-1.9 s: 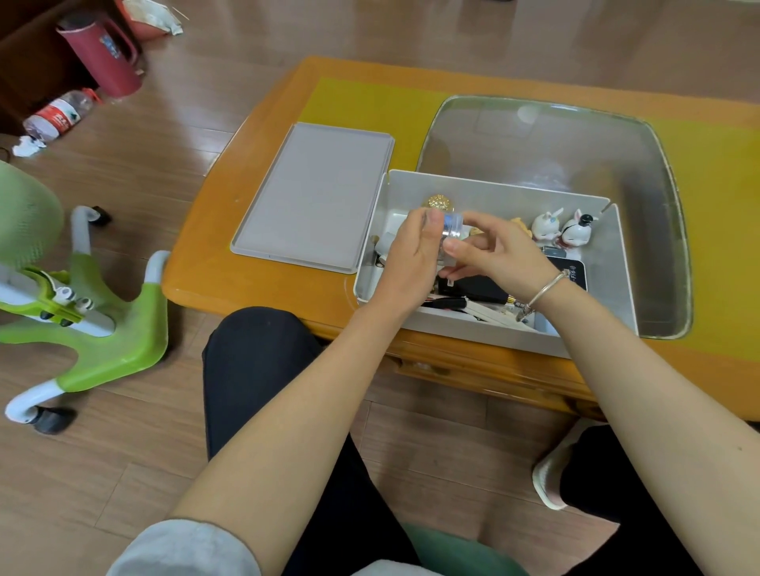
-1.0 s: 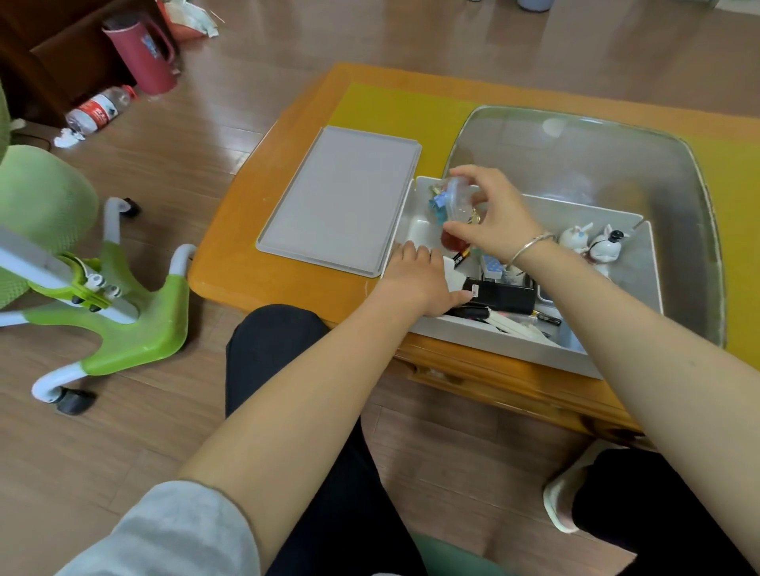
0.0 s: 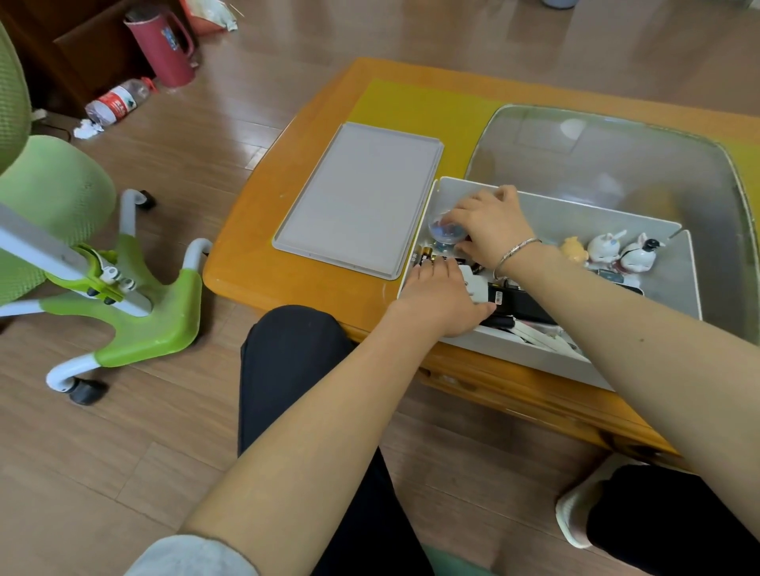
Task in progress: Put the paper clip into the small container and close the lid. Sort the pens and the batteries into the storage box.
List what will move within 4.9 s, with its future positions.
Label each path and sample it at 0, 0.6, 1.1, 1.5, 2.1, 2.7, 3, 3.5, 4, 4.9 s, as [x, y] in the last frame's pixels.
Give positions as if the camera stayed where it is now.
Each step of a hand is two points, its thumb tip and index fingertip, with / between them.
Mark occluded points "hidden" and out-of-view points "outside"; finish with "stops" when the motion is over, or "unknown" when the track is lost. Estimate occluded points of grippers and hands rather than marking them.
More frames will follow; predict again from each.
orange and teal figurine: [570, 249] [577, 250] [583, 251] [540, 253] [551, 254] stops
small blue patterned box: [517, 273] [517, 273] [517, 273] [517, 273] [520, 265] [598, 280] [580, 281] [600, 293] [530, 310] [525, 297]
black rectangular device: [522, 304] [522, 304] [522, 304] [522, 304] [522, 304] [522, 304] [522, 304] [533, 286] [508, 253] [631, 253]
white plastic gadget: [474, 283] [474, 283] [474, 283] [474, 283] [474, 283] [474, 283] [474, 283] [474, 283] [474, 283] [490, 282]
left hand: [490, 300]/[450, 250] [491, 274]/[456, 233] [491, 280]/[456, 230] [498, 289]/[470, 232] [498, 291]/[480, 265] [494, 303]/[490, 277] [493, 304]/[494, 279] [509, 280]/[507, 269] [475, 241]/[489, 221] [457, 293]/[473, 257]
right hand: [457, 241]/[445, 223] [490, 234]/[496, 205] [481, 234]/[500, 205] [553, 242]/[552, 246] [516, 267]/[541, 289] [606, 288]/[602, 267] [585, 290]/[583, 272] [606, 306]/[605, 292] [543, 296]/[551, 291] [626, 270]/[629, 266]

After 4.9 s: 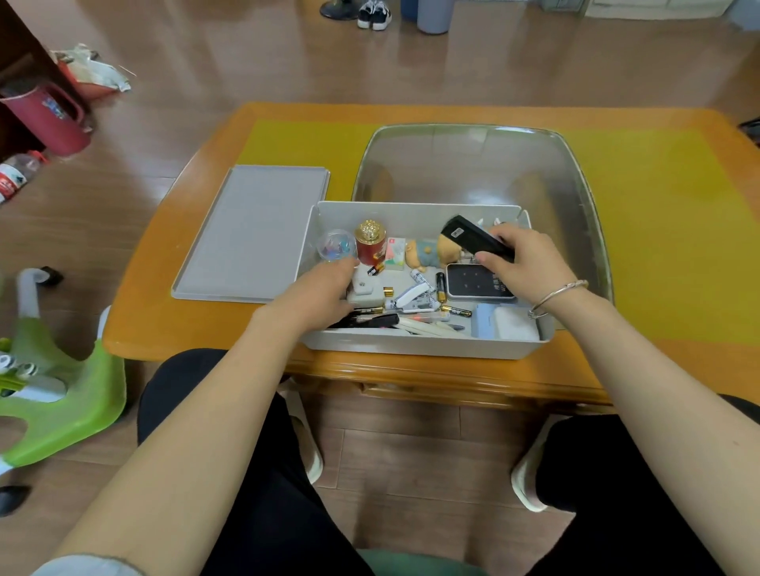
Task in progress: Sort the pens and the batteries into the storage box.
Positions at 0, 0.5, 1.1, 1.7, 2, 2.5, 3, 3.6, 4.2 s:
black rectangular device: [477, 239] [521, 228] [500, 242] [482, 257] [460, 260] stops
white plastic gadget: [366, 287] [495, 272] [498, 278] [450, 283] stops
cream oblong case: [427, 328] [427, 328] [427, 328] [427, 328] [427, 328] [424, 326] [430, 241] [470, 254] [468, 249]
left hand: [352, 304]/[361, 268] [472, 287]/[480, 246] [479, 297]/[475, 277] [448, 300]/[436, 270] [349, 276]/[339, 248] [338, 282]/[325, 248] [338, 283]/[329, 260] [339, 284]/[330, 268] [328, 279]/[321, 249]
right hand: [477, 253]/[480, 249] [513, 242]/[517, 241] [503, 248]/[495, 237] [486, 257]/[472, 250] [429, 310]/[430, 300] [436, 332]/[436, 320] [439, 258]/[432, 247] [500, 246]/[487, 240] [378, 326]/[373, 304]

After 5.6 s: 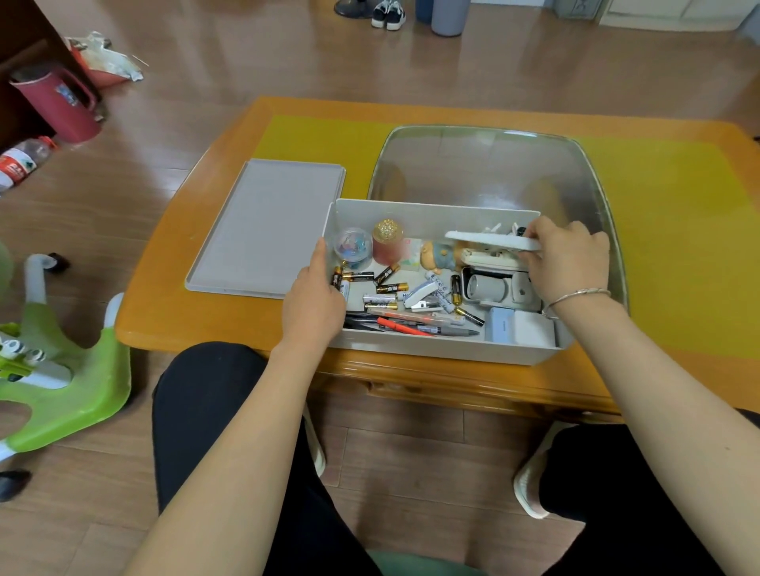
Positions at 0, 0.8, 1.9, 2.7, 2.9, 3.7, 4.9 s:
small blue patterned box: [422, 292] [422, 292] [418, 287] [447, 259] [522, 245] [546, 287] [546, 287]
bunch of pens: [401, 324] [401, 324] [401, 324] [401, 324] [401, 324] [401, 324] [420, 290]
gray storage box: [439, 280] [450, 277] stops
left hand: [328, 285]/[314, 235] [348, 296]/[322, 240] [343, 276]/[335, 226] [343, 290]/[331, 238] [344, 289]/[331, 241] [339, 286]/[328, 232] [340, 278]/[327, 231]
right hand: [526, 245]/[534, 238] [450, 276]/[445, 263] [413, 289]/[421, 286] [448, 274]/[455, 255] [517, 256]/[528, 242] [449, 306]/[450, 288] [412, 291]/[434, 294]

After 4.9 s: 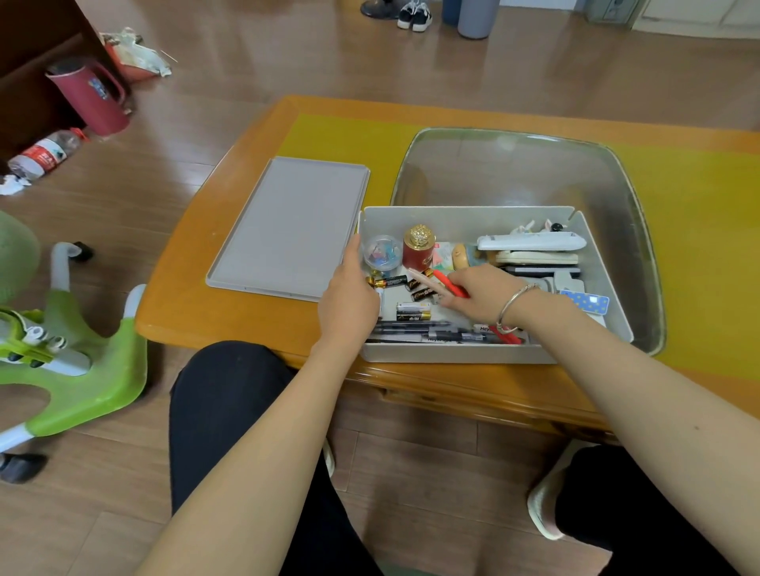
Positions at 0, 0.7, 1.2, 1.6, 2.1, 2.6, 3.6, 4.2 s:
bunch of pens: [451, 299] [414, 312] [422, 291] [429, 311] [426, 312] [506, 226] [601, 247] [590, 278]
left hand: [362, 282]/[352, 232] [358, 268]/[353, 236] [360, 264]/[354, 234] [360, 264]/[354, 234] [360, 265]/[355, 233] [377, 270]/[375, 221] [551, 276]/[567, 240] [559, 282]/[551, 257]
right hand: [436, 298]/[460, 303] [417, 328]/[431, 312] [422, 308]/[443, 302] [423, 337]/[444, 317] [430, 332]/[450, 313] [490, 244]/[506, 246] [566, 257]/[601, 267] [569, 257]/[589, 256]

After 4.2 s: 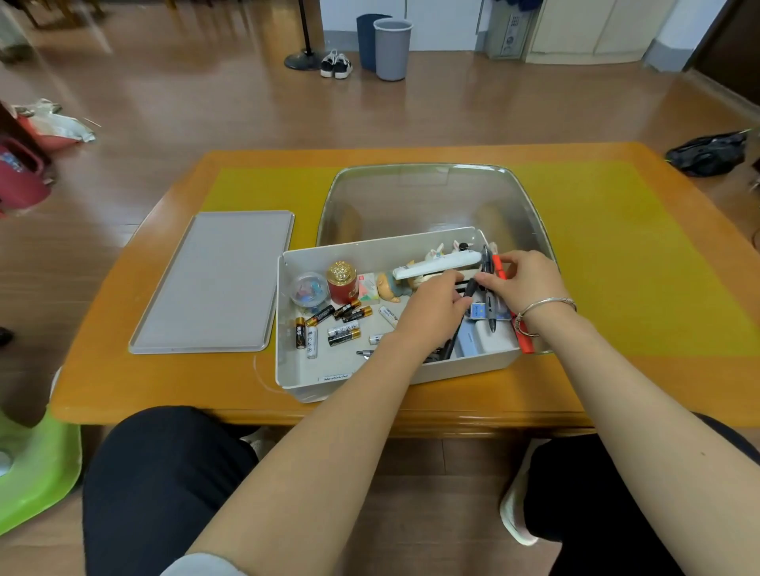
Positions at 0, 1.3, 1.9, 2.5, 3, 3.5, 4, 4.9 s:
bunch of pens: [493, 289] [477, 296] [458, 300] [450, 308] [448, 311] [432, 303] [444, 288] [453, 244]
left hand: [468, 296]/[460, 274] [446, 331]/[427, 335] [437, 301]/[436, 301] [424, 325]/[418, 324] [444, 336]/[431, 336] [409, 317]/[405, 318] [419, 304]/[417, 303] [445, 340]/[433, 339]
right hand: [473, 273]/[492, 269] [476, 280]/[506, 252] [479, 283]/[486, 262] [482, 290]/[456, 276] [465, 291]/[451, 277] [492, 278]/[473, 272] [463, 294]/[450, 252] [469, 244]/[471, 246]

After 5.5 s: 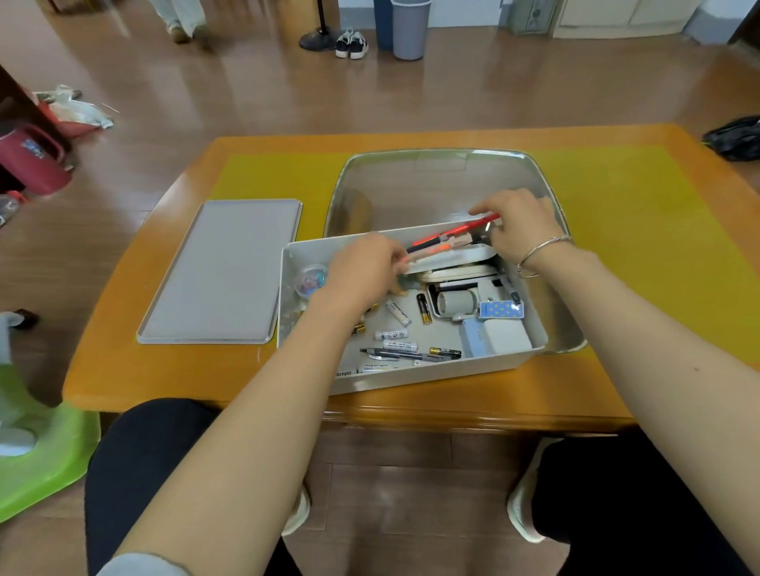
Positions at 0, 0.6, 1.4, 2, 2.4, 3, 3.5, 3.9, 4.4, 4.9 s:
white battery: [346, 373] [346, 373] [346, 373] [346, 373] [346, 373] [346, 373] [359, 349] [316, 340] hidden hidden
white battery: [315, 337] [315, 337] [315, 337] [315, 337] [315, 337] [315, 337] [315, 337] [315, 337] [332, 354] [311, 371]
left hand: [404, 262]/[405, 261] [422, 257]/[426, 236] [300, 282]/[290, 239] [287, 290]/[278, 258] [292, 296]/[284, 263] [293, 297]/[282, 262] [294, 295]/[284, 262] [289, 291]/[283, 263] [291, 295]/[282, 261] [292, 299]/[282, 260]
right hand: [497, 223]/[470, 210] [480, 226]/[474, 218] [381, 305]/[378, 291] [339, 370]/[336, 363] [340, 347]/[347, 340] [318, 354]/[319, 340] [363, 348]/[376, 349] [321, 345]/[305, 332] [327, 331]/[327, 337] [308, 362]/[312, 347]

